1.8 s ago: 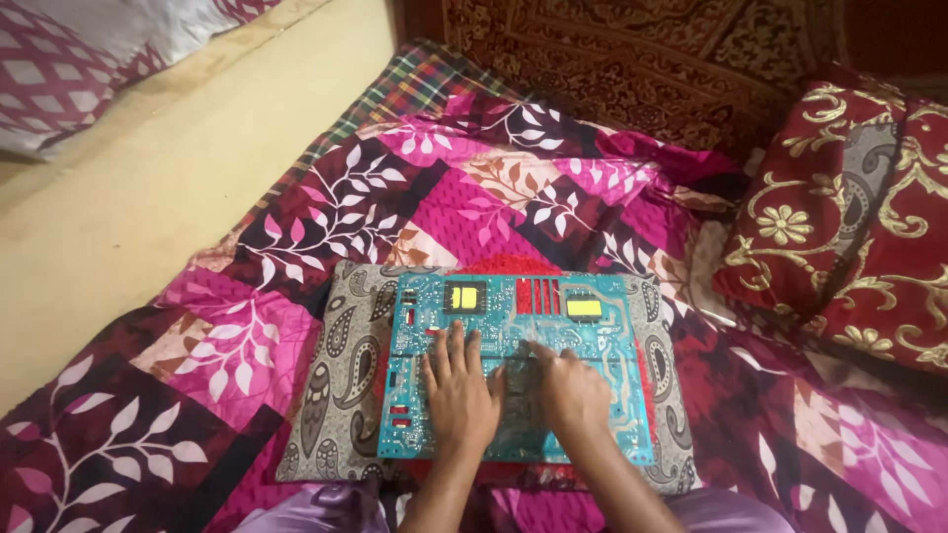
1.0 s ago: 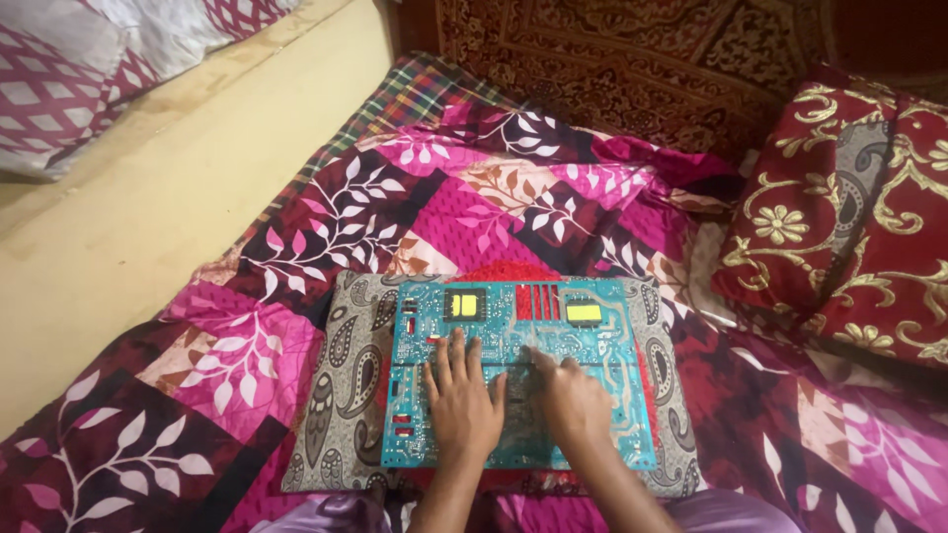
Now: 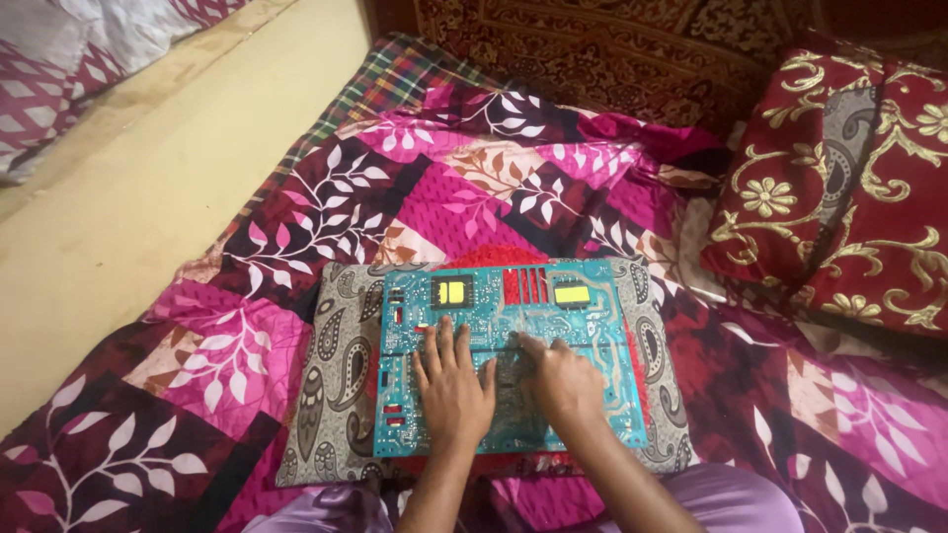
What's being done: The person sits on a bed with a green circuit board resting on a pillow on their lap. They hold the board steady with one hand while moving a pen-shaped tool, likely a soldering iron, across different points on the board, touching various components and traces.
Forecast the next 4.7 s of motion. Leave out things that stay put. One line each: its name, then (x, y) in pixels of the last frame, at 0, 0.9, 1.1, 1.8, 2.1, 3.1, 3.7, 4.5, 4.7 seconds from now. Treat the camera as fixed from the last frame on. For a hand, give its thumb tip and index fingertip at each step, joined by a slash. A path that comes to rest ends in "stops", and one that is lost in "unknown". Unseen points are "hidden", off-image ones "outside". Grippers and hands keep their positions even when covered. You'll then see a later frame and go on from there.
thin metal pen-shaped tool: (517, 338) (518, 338) (518, 330) (523, 345) (537, 323) (553, 334) stops
left hand: (492, 359)/(459, 325) (494, 359)/(460, 324) (494, 355)/(460, 321) (495, 359)/(461, 324) (496, 358)/(461, 323) (485, 341)/(466, 299) (487, 339)/(470, 300) stops
right hand: (539, 378)/(522, 336) (542, 376)/(522, 338) (541, 360)/(516, 325) (532, 374)/(524, 342) (543, 343)/(538, 314) (539, 334)/(533, 318) (529, 323)/(530, 315) stops

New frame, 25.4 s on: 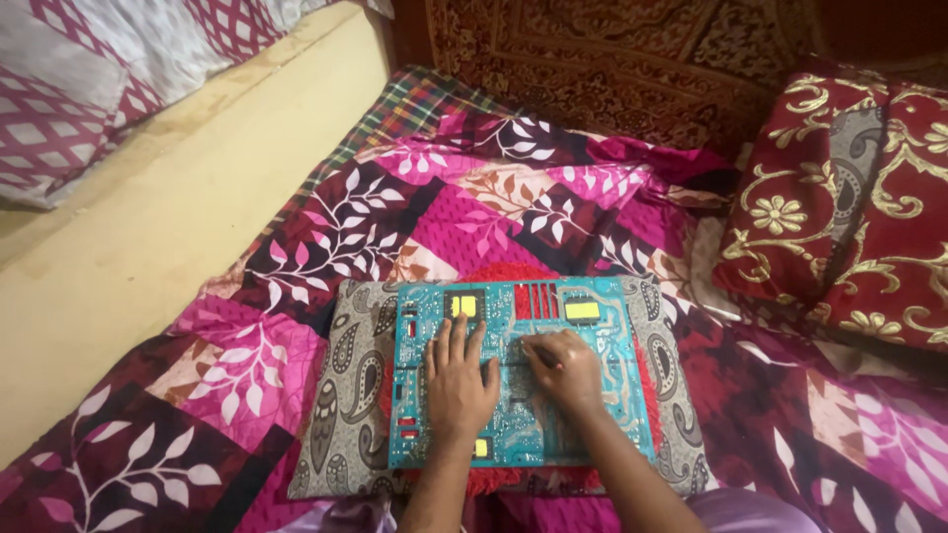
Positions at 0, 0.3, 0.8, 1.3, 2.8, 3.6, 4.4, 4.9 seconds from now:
right hand: (528, 348)/(527, 338) (530, 348)/(531, 339) (534, 348)/(533, 339) (535, 346)/(536, 337) (539, 346)/(538, 335) (565, 371)/(555, 331) (563, 377)/(537, 342) (560, 370)/(538, 352)

